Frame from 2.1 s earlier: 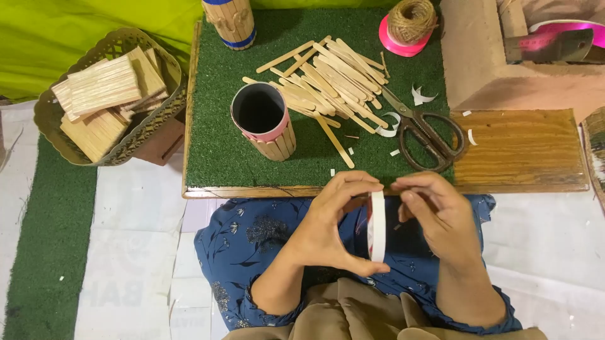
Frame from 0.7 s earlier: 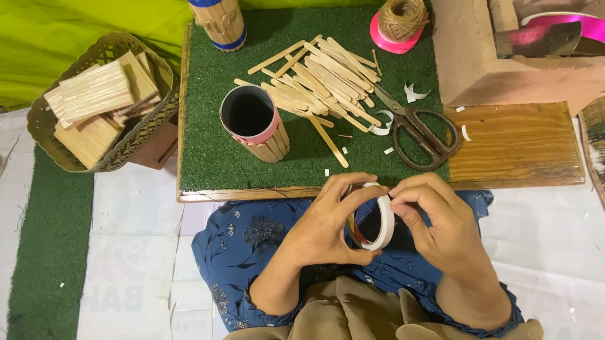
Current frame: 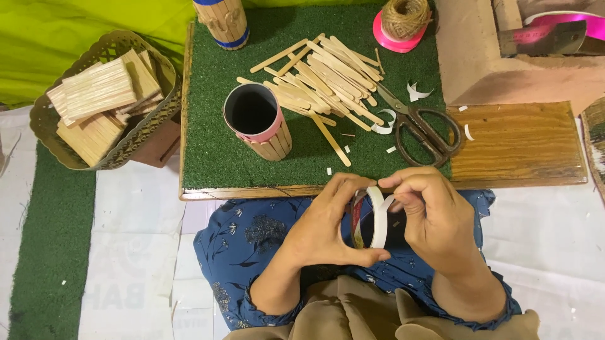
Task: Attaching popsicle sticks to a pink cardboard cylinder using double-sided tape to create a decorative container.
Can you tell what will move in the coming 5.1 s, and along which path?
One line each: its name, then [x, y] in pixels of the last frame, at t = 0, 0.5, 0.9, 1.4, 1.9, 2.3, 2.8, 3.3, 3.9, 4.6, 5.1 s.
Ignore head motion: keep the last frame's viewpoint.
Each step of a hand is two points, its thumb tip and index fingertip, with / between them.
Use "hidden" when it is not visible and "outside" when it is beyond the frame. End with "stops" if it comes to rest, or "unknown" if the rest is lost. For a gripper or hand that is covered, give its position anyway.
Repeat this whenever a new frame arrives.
roll of white double-sided tape: [370, 218] [374, 224] [375, 210] [370, 169] [370, 166] [368, 179] [368, 216] [356, 244] [361, 248] [351, 252] [357, 265]
left hand: [384, 259]/[377, 182] [386, 264]/[381, 187] [386, 249]/[381, 167] [383, 198]/[377, 136] [385, 204]/[376, 132] [386, 220]/[378, 145] [389, 262]/[383, 190] [346, 199]/[376, 203] [355, 191]/[366, 213] [352, 220]/[373, 210] [369, 235]/[372, 211]
right hand: [397, 186]/[394, 198] [392, 181]/[392, 189] [396, 168]/[396, 179] [379, 127]/[387, 143] [380, 111]/[390, 120] [379, 118]/[390, 122] [380, 146]/[386, 155] [380, 168]/[383, 179] [380, 179]/[382, 190] [382, 193]/[381, 207] [387, 213]/[387, 210]

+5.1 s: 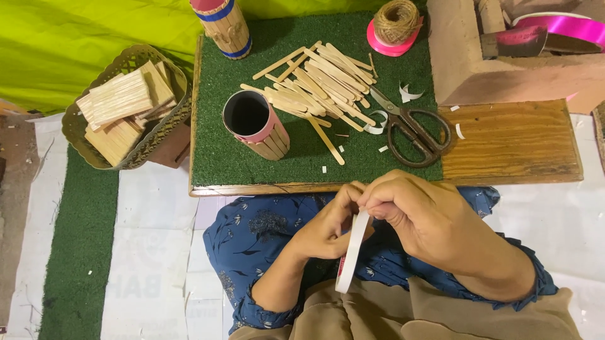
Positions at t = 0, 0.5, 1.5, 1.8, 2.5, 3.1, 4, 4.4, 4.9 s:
roll of white double-sided tape: [349, 259] [345, 236] [349, 209] [351, 207] [347, 211] [347, 210] [341, 221] [346, 229] [346, 226]
left hand: [366, 233]/[367, 209] [360, 208]/[359, 199] [345, 193]/[361, 174] [342, 196]/[354, 167] [351, 216]/[359, 180] [351, 227]/[358, 190] [353, 229]/[357, 196] [347, 224]/[357, 209] [349, 226]/[352, 205]
right hand: [372, 208]/[371, 204] [369, 211]/[365, 204] [375, 200]/[361, 184] [374, 188]/[365, 180] [371, 182]/[365, 178] [362, 188]/[363, 186] [358, 193]/[360, 192] stops

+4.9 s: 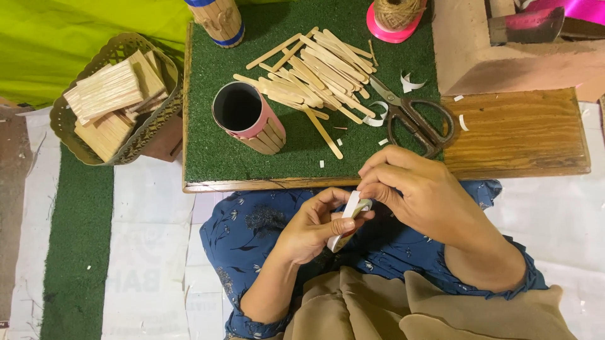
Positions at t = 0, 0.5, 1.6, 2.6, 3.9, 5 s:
roll of white double-sided tape: [348, 225] [351, 227] [353, 214] [351, 212] [347, 211] [339, 214]
left hand: [350, 224]/[354, 201] [352, 225]/[361, 200] [352, 229]/[357, 203] [353, 228]/[354, 201] [350, 224]/[349, 197] [340, 235]/[336, 203]
right hand: [361, 191]/[365, 191] [363, 190]/[362, 187] [365, 190]/[363, 189] [359, 187]/[360, 183] [354, 180]/[352, 177] [336, 142]/[336, 132]

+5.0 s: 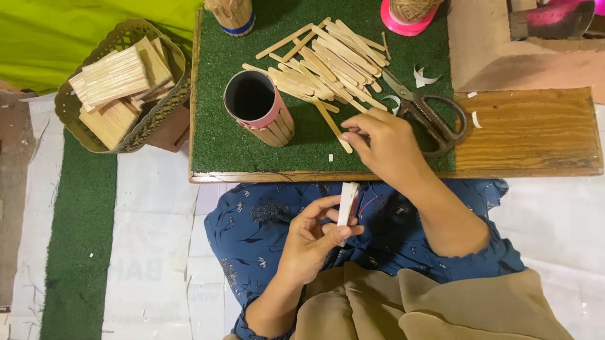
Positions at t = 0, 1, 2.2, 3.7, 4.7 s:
roll of white double-sided tape: [347, 210] [354, 194] [351, 180] [345, 170] [349, 173]
metal scissors with dark handles: [423, 110] [420, 106] [415, 173] [425, 206] [419, 205]
left hand: [348, 231]/[344, 199] [350, 219]/[348, 184] [342, 201]/[334, 162] [349, 211]/[348, 181] [352, 215]/[349, 163]
right hand: [348, 137]/[348, 127] [426, 129]/[429, 98] [392, 199]/[402, 164] [402, 235]/[410, 186] [404, 231]/[407, 188]

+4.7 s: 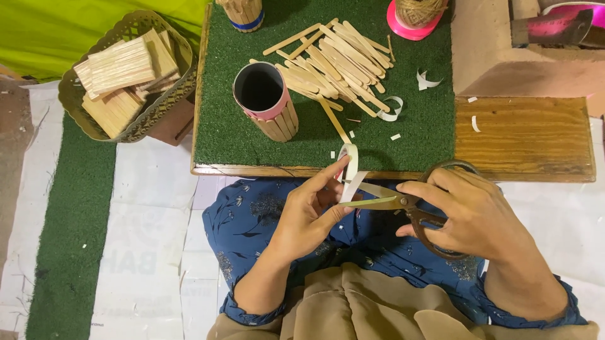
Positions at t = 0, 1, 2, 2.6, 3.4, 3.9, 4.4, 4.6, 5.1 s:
metal scissors with dark handles: [415, 203] [413, 194] stops
right hand: [400, 229]/[403, 187] [401, 215]/[401, 178] [404, 214]/[404, 175] stops

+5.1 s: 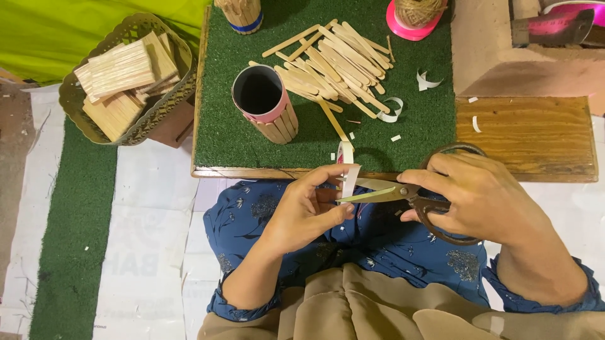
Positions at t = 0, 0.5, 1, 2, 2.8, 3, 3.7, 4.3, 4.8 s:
metal scissors with dark handles: [416, 193] [416, 194] [423, 189] stops
left hand: [350, 215]/[354, 169] [349, 212]/[356, 171] [350, 208]/[356, 168] [351, 198]/[359, 171] [354, 195]/[360, 170] stops
right hand: [404, 211]/[404, 178] [406, 214]/[405, 178] [413, 217]/[414, 175] [418, 217]/[417, 174] [415, 214]/[414, 175] [415, 215]/[415, 176] [417, 210]/[415, 177] stops

